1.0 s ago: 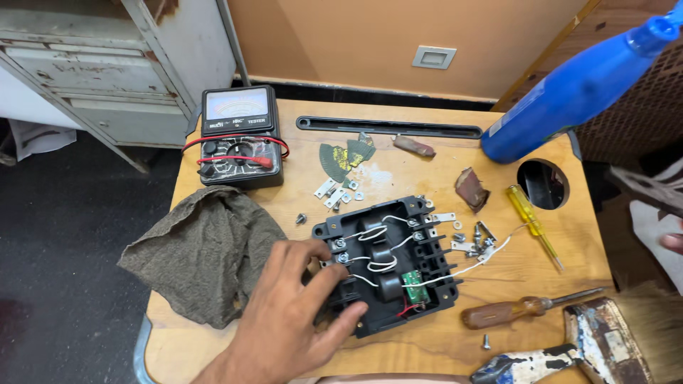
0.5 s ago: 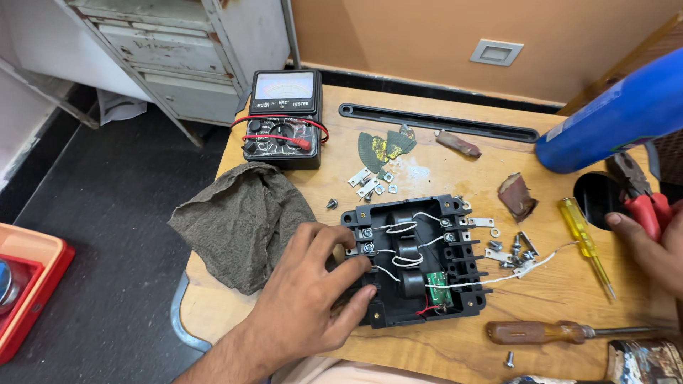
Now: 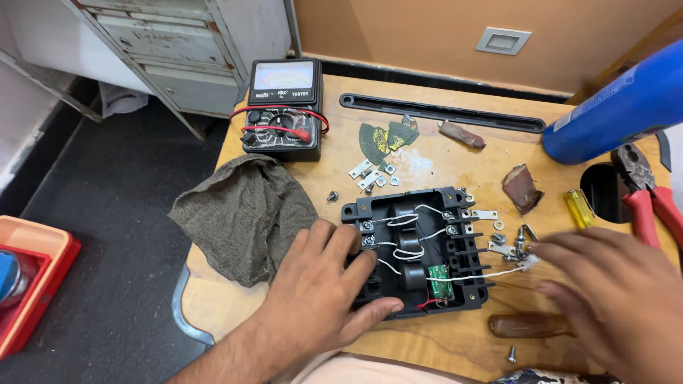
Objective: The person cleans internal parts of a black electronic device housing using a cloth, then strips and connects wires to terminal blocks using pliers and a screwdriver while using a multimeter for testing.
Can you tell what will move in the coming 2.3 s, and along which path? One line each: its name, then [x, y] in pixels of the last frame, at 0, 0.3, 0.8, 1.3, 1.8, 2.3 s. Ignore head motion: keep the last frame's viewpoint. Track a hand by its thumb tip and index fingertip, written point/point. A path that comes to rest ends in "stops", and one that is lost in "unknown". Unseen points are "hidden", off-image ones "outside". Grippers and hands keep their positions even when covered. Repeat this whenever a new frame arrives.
long white wire: [502, 273] [496, 274] [503, 291] [498, 300] [483, 300] [398, 319]
left hand: [396, 312]/[369, 261] [402, 344]/[362, 260] [394, 329]/[371, 258] [393, 332]/[387, 283] [392, 330]/[388, 279] [398, 335]/[388, 291]
right hand: [544, 283]/[547, 244] [523, 284]/[513, 263] [540, 298]/[519, 275] [542, 315]/[522, 283] [520, 319]/[515, 273] [481, 289]/[449, 262]

